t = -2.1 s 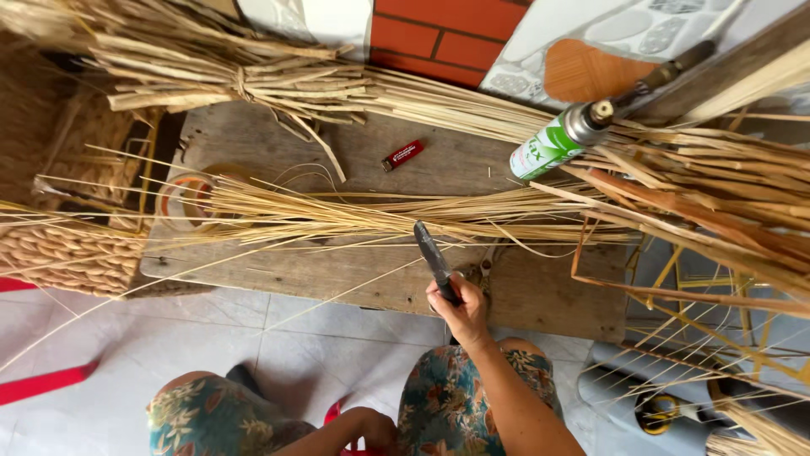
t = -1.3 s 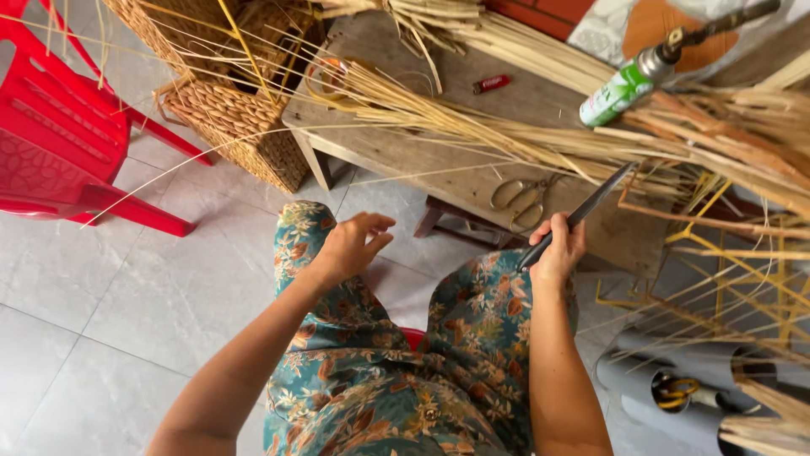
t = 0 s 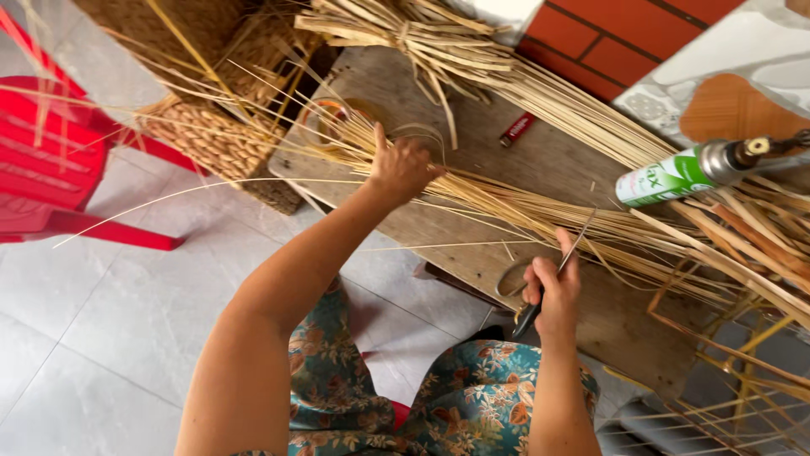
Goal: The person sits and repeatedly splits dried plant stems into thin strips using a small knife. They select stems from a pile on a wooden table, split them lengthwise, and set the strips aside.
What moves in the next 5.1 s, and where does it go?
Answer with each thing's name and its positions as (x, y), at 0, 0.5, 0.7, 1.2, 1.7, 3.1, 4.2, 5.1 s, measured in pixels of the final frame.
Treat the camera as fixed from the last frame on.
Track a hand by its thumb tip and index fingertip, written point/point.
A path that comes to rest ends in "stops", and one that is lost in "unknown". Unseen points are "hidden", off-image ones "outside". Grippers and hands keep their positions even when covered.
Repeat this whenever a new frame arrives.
knife with black and red handle: (554, 276) (514, 248) (511, 250) (391, 257) (376, 263) (546, 237) (621, 270) (656, 292)
yellowish tape roll: (329, 124) (329, 124) (330, 121) (348, 119) (381, 96) (525, 138) (556, 159) (556, 159)
green gas canister with torch head: (677, 175) (677, 175) (677, 175) (677, 175) (677, 175) (677, 175) (677, 175) (658, 168)
very thin wispy strand: (462, 244) (375, 236) (377, 235) (359, 185) (369, 201) (383, 185) stops
left hand: (445, 172)/(425, 157) (335, 118)/(345, 92) (320, 108)/(324, 90) (334, 108)/(329, 84) (359, 101)/(339, 82) (491, 118)/(484, 108) (573, 201)/(596, 146) (654, 191)/(677, 138)
right hand: (538, 261)/(555, 233) (496, 232)/(513, 203) (494, 232)/(511, 204) (381, 268)/(387, 236) (366, 267)/(368, 237) (533, 215)/(535, 204) (618, 247)/(621, 237) (658, 268)/(664, 261)

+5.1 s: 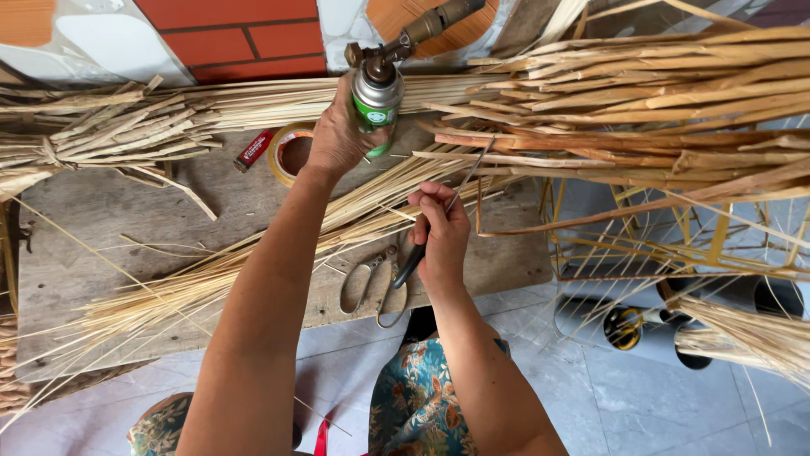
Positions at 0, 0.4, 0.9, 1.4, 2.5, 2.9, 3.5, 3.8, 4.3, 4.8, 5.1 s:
knife with black and red handle: (440, 218) (464, 221) (494, 282) (456, 352) (450, 365) (451, 380) (465, 381) (476, 379) (479, 387) (464, 387) (465, 387)
metal scissors: (377, 281) (377, 281) (377, 281) (377, 281) (377, 281) (377, 281) (388, 290) (440, 281) (463, 312) stops
pile of loose thin pale strips: (329, 231) (329, 231) (329, 231) (329, 231) (329, 231) (329, 231) (329, 231) (329, 231) (329, 231) (298, 245) (302, 246)
very thin wispy strand: (158, 298) (158, 298) (158, 298) (158, 298) outside hidden hidden hidden hidden hidden hidden
left hand: (390, 128)/(363, 75) (346, 188)/(323, 146) (253, 387)/(253, 372) (275, 391)/(269, 369) outside (200, 341)/(193, 327) (407, 321)/(399, 307) (465, 309)/(460, 290) (294, 286)/(270, 252) (223, 322)/(235, 300) (267, 310)/(284, 286)
right hand: (428, 198)/(427, 189) (461, 199)/(446, 195) (490, 253)/(482, 241) (447, 341)/(427, 315) (433, 362)/(420, 334) (434, 377)/(418, 349) (460, 372)/(433, 344) (479, 370)/(454, 340) (478, 378)/(452, 347) (459, 379)/(434, 349) (460, 379)/(435, 347)

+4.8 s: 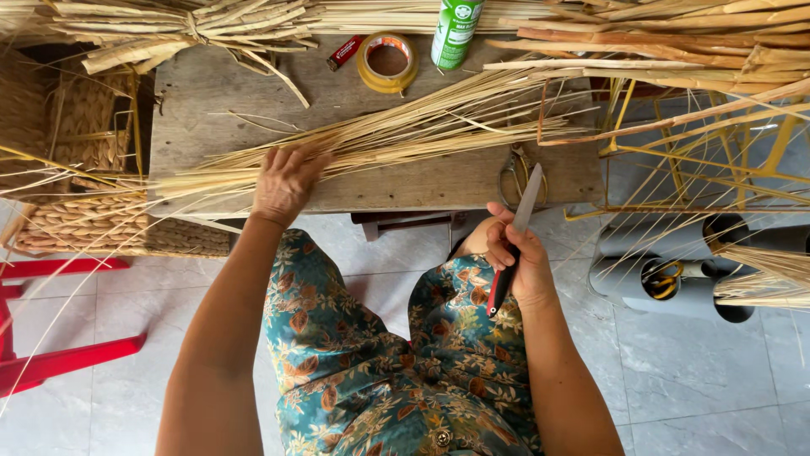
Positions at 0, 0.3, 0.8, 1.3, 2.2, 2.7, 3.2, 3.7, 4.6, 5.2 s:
knife with black and red handle: (514, 239) (515, 240) (508, 233) (514, 235) (507, 231) (512, 232) (510, 229) (511, 229) (510, 231) (515, 209)
pile of loose thin pale strips: (380, 133) (384, 131) (394, 129) (388, 126) (364, 111) stops
slim bundle of pale strips: hidden hidden hidden hidden hidden hidden (374, 137) (329, 95) (261, 27) (555, 59)
left hand: (315, 175)/(330, 155) (352, 170)/(371, 149) (373, 142)/(376, 132) (347, 130)/(342, 116) (359, 160)/(355, 156) (325, 112)/(323, 118) (365, 152)/(359, 145) (352, 96)/(353, 94) (288, 13)/(291, 19) (407, 99)/(428, 79)
right hand: (512, 228)/(492, 209) (513, 228)/(493, 209) (505, 222)/(482, 206) (514, 221)/(489, 205) (504, 219)/(483, 202) (510, 218)/(488, 202) (508, 217)/(486, 201) (509, 215)/(485, 199) (505, 217)/(483, 200) (499, 198)/(483, 188)

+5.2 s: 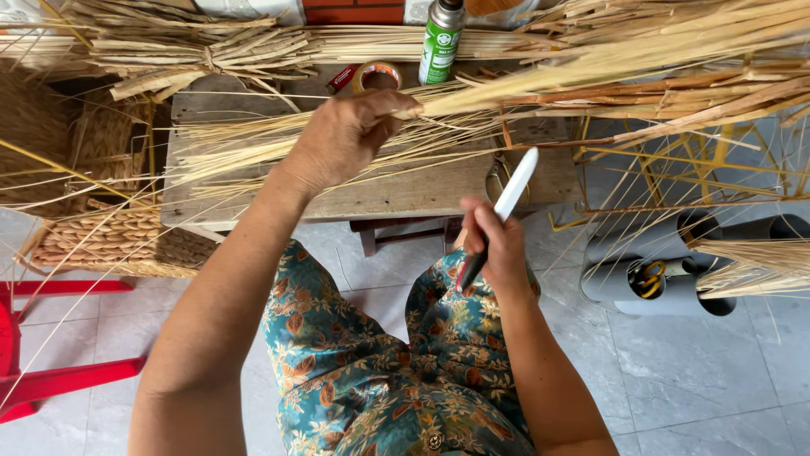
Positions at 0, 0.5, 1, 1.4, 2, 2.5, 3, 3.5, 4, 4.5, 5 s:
knife with black and red handle: (499, 218) (521, 195) (566, 219) (558, 197) (452, 231) (440, 240) (436, 240) (435, 235) (452, 248) (542, 238) (528, 223)
slim bundle of pale strips: (519, 86) (525, 176) (518, 184) (492, 156) (434, 164) (434, 177) (432, 180) (429, 180) (430, 187) (360, 170) (388, 178)
left hand: (397, 124)/(414, 106) (450, 189)/(451, 183) (379, 185)/(376, 182) (406, 202)/(411, 204) (410, 216)/(419, 192) (413, 230)/(418, 199) (414, 234)/(417, 205) (420, 240)/(421, 208) (412, 243)/(427, 216) (343, 209)/(352, 190) (374, 225)/(371, 212)
right hand: (484, 209)/(470, 201) (508, 178)/(499, 168) (575, 176)/(560, 177) (552, 172)/(545, 163) (447, 236)/(458, 193) (432, 247)/(437, 201) (429, 249)/(433, 205) (427, 241)/(432, 206) (449, 228)/(447, 199) (552, 216)/(554, 194) (523, 197)/(524, 180)

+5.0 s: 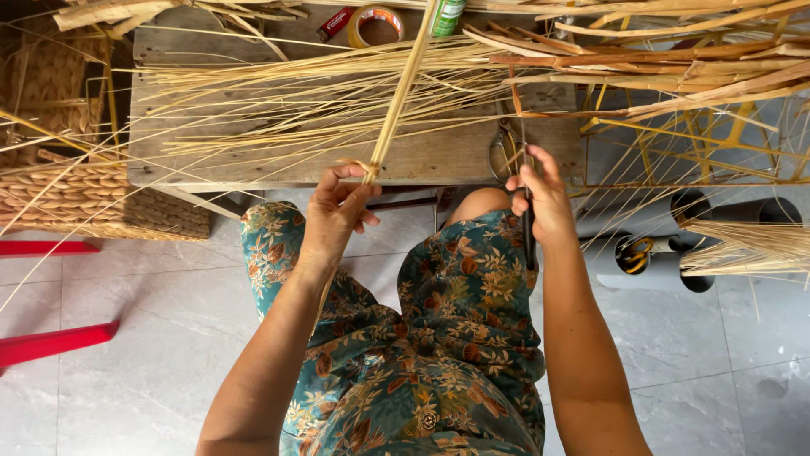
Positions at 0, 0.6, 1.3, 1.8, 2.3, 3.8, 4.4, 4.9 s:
knife with black and red handle: (526, 196) (447, 183) (556, 194) (441, 139) (368, 200) (425, 158) (400, 135) (429, 125)
slim bundle of pale strips: (385, 137) (413, 142) (535, 178) (426, 108) (355, 113) hidden hidden hidden
left hand: (366, 189)/(364, 174) (388, 184)/(390, 184) (267, 190)/(270, 184) (293, 221)/(294, 216) (304, 218)/(301, 212) (174, 198)/(148, 188) (97, 146)/(97, 149) (113, 143)/(103, 114)
right hand: (525, 168)/(526, 150) (435, 160)/(422, 154) (539, 173)/(534, 173) (442, 103)/(437, 105) (352, 199)/(348, 204) (403, 143)/(396, 130) (375, 132)/(376, 121) (410, 111)/(406, 106)

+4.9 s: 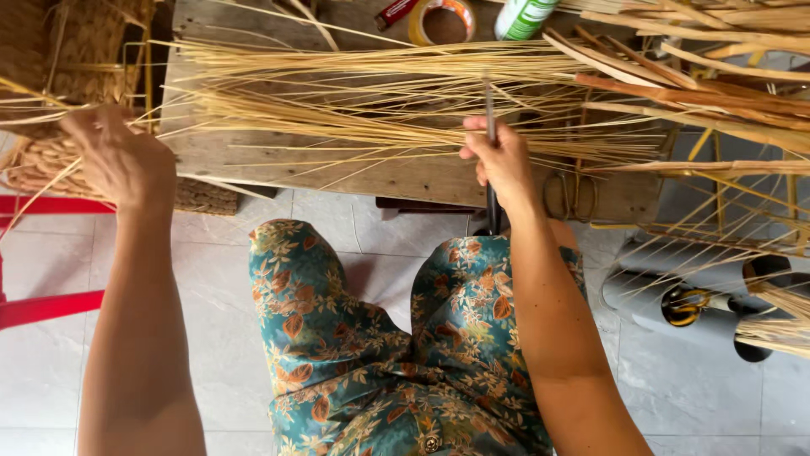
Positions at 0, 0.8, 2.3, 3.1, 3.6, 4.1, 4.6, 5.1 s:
knife with black and red handle: (491, 158) (490, 134) (468, 311) (471, 372) (537, 363) (614, 357) (601, 384) (469, 371)
pile of loose thin pale strips: (392, 99) (402, 74) (396, 85) stops
single long pale strip: hidden hidden (272, 230) (462, 331) (459, 355) (411, 383) (344, 351) (438, 363)
left hand: (141, 145)/(131, 113) (344, 112)/(348, 89) (208, 388)/(226, 367) (341, 439)/(356, 406) (370, 415)/(386, 401) (307, 428)/(323, 405) (295, 411)/(308, 392) (354, 419)/(367, 402)
right hand: (472, 141)/(467, 133) (478, 123)/(482, 101) (481, 268)/(450, 247) (454, 369)/(454, 329) (520, 336)/(523, 316) (610, 319)/(612, 299) (614, 345)/(609, 306) (464, 366)/(457, 340)

